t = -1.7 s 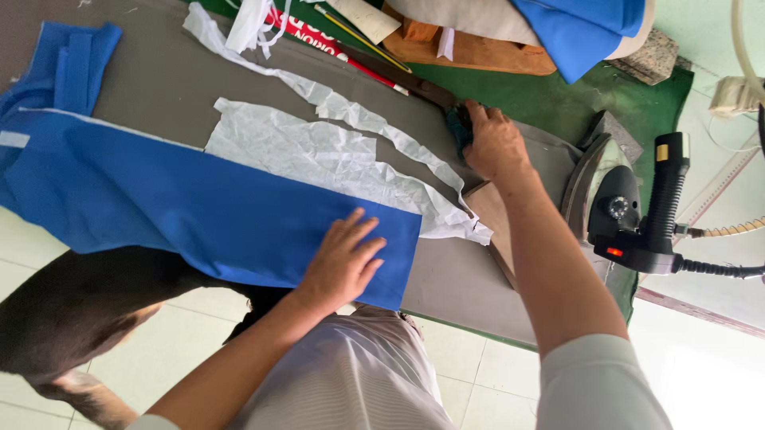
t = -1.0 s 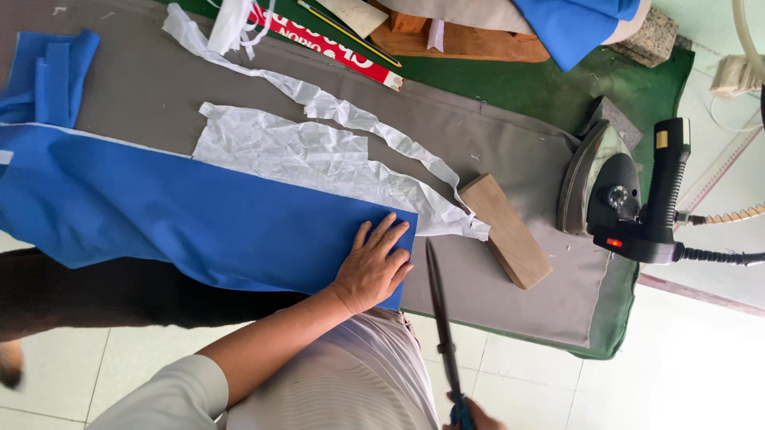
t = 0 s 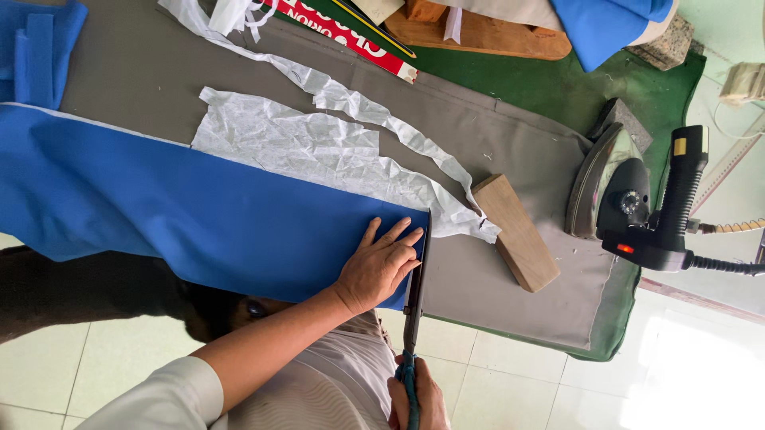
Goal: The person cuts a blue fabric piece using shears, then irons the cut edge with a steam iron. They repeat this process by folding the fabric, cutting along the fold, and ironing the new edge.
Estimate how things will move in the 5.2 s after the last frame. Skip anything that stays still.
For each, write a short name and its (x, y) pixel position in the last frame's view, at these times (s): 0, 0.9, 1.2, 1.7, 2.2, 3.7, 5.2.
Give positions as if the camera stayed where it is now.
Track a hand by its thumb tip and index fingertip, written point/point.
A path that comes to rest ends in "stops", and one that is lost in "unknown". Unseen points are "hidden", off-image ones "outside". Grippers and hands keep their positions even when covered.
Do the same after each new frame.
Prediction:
blue fabric piece with white interfacing: (209, 209) (202, 215) (176, 214) (184, 215) (190, 215) (187, 214) (168, 210)
large shears with teal handles: (412, 328) (500, 305) (503, 313) (491, 278) (486, 269) (367, 238) (251, 200)
left hand: (417, 261)/(407, 262) (203, 201)/(139, 177) (311, 239)/(279, 197) (393, 270)/(349, 224) (394, 271)/(349, 224) (289, 218)/(234, 183) (278, 217)/(223, 187)
right hand: (391, 379)/(391, 366) (532, 362)/(516, 325) (542, 364)/(514, 331) (532, 314)/(507, 288) (533, 304)/(523, 295) (417, 272)/(405, 248) (307, 241)/(310, 224)

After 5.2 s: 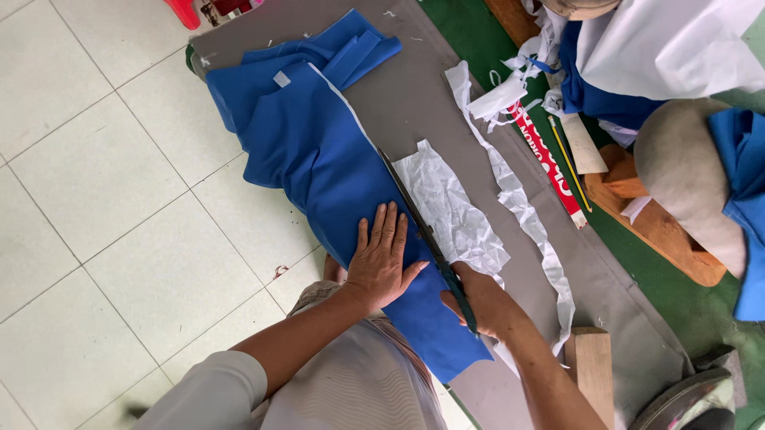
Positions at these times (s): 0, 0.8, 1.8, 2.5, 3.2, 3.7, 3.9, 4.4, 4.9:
blue fabric piece with white interfacing: (353, 203) (362, 199) (359, 227) (416, 296) (412, 295) (409, 303) stops
large shears with teal handles: (433, 245) (511, 406) (558, 222) (558, 222) (558, 260) (506, 388) (487, 361) (479, 349) (466, 335)
white interfacing scrap: (466, 215) (552, 249) (518, 137) stops
left hand: (426, 262)/(407, 216) (550, 213)/(542, 216) (387, 213)/(374, 165) (421, 278)/(411, 224) (461, 323)/(451, 317) (455, 327)/(451, 328) (456, 328)/(450, 328) (453, 329)/(449, 329) (448, 335)/(442, 333)
right hand: (442, 297)/(447, 285) outside (462, 345)/(478, 336) (574, 394)/(579, 399) (532, 308)/(549, 289) outside (499, 413)/(502, 405) (488, 405)/(484, 385) (476, 380)/(477, 366)

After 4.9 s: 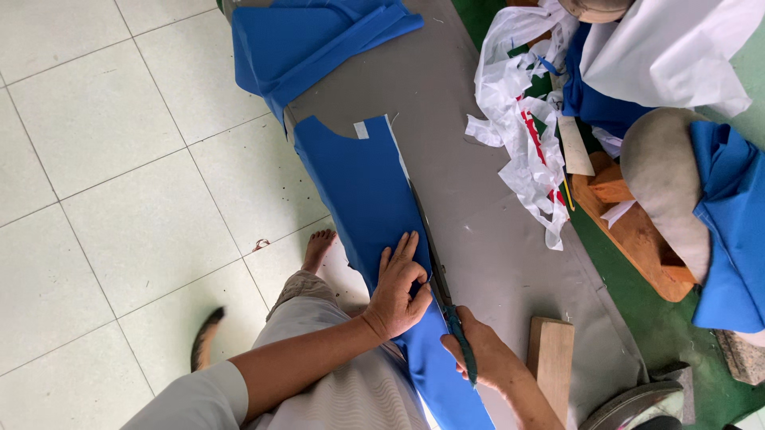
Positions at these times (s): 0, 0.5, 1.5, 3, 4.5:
blue fabric piece with white interfacing: (388, 251) (387, 250) (375, 239) (401, 244) (577, 67)
large shears with teal handles: (442, 287) (431, 263) (415, 211) (564, 215) (564, 215)
left hand: (424, 290)/(419, 286) (414, 290)/(411, 285) (395, 288)/(391, 285) (421, 236)/(449, 229) (532, 158)/(546, 137)
right hand: (444, 336)/(446, 327) (431, 313)/(434, 307) (408, 255)/(415, 255) (437, 350)/(445, 354) (533, 370)/(584, 372)

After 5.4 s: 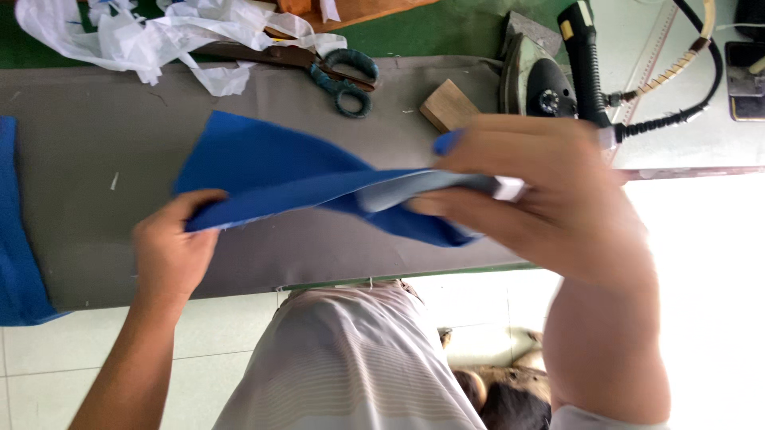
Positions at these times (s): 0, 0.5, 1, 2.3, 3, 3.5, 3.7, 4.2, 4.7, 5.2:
blue fabric piece with white interfacing: (329, 185) (248, 355) (261, 249) (258, 250) (255, 250) (260, 267) (256, 266) (261, 262) stops
left hand: (209, 217)/(217, 198) (1, 346)/(1, 333) (100, 212)/(88, 212) (223, 230)/(218, 220) (330, 231)/(341, 220) (328, 238)/(339, 231) (333, 249)/(338, 232) (396, 274)/(385, 228) (397, 262)/(386, 225) (404, 254)/(390, 222)
right hand: (425, 200)/(420, 191) (471, 307)/(484, 304) (421, 208)/(431, 201) (420, 216)/(423, 195) (432, 221)/(428, 225) (435, 224)/(427, 227) (442, 222)/(428, 224) (438, 240)/(428, 222) (435, 243)/(431, 218) (436, 241)/(434, 217)

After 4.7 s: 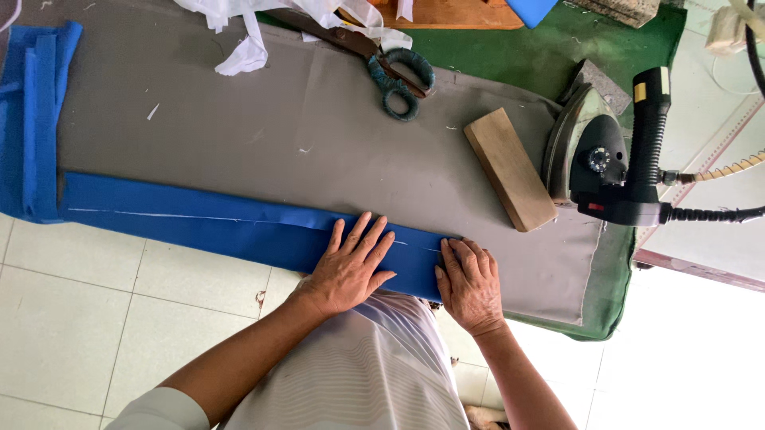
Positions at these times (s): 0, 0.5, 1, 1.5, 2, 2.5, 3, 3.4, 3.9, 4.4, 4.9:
black steam iron: (600, 158) (600, 158) (600, 158) (600, 158) (600, 158) (625, 176) (501, 281) (459, 254) (403, 233) (408, 231) (337, 214)
left hand: (395, 275)/(394, 234) (405, 269)/(400, 233) (423, 281)/(426, 236) (402, 282)/(391, 230) (424, 286)/(425, 238) (426, 283)/(424, 236) (427, 283)/(424, 235) (384, 280)/(373, 236) (282, 229)/(291, 241) (243, 188)/(237, 204) (213, 188)/(210, 199)
right hand: (438, 267)/(442, 241) (440, 266)/(445, 241) (443, 269)/(447, 244) (445, 267)/(447, 244) (492, 223)/(504, 196) (667, 106)/(660, 144) (493, 289)/(504, 271) (452, 267)/(461, 253) (386, 246)/(395, 232) (389, 243)/(395, 228) (308, 226)/(316, 208)

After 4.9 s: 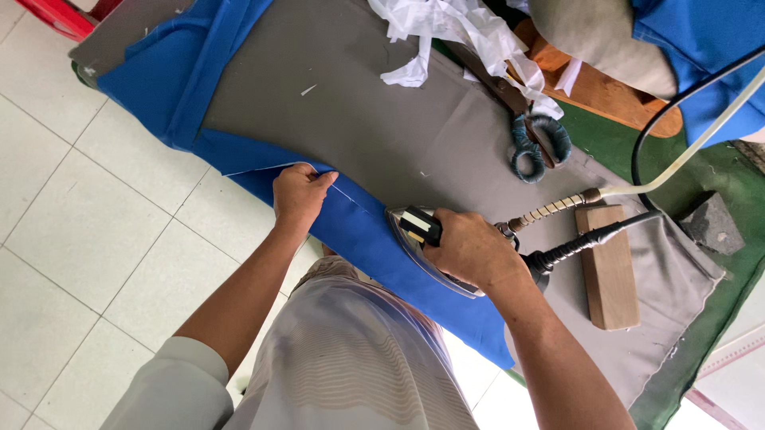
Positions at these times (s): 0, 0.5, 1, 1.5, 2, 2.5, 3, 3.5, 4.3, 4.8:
blue fabric piece with white interfacing: (353, 227) (349, 222) (356, 228) (368, 235) (361, 236) (341, 223) (358, 229) (377, 235) (377, 237) (369, 236)
black steam iron: (448, 248) (408, 222) (459, 259) (533, 314) (454, 257) (386, 209) (416, 237) (538, 320) outside (740, 289)
left hand: (333, 175)/(325, 183) (308, 151)/(297, 157) (396, 229)/(381, 200) (394, 245)/(386, 204) (370, 224)/(357, 186) (329, 190)/(330, 167) (367, 197)/(340, 165) (398, 222)/(348, 169) (400, 225)/(343, 171) (399, 223)/(343, 172)
right hand: (429, 254)/(436, 238) (391, 223)/(398, 210) (435, 259)/(444, 248) (528, 321)/(535, 311) (437, 256)/(446, 247) (370, 207)/(378, 192) (400, 235)/(410, 224) (520, 317)/(531, 309) (670, 418)/(681, 406) (759, 244)/outside

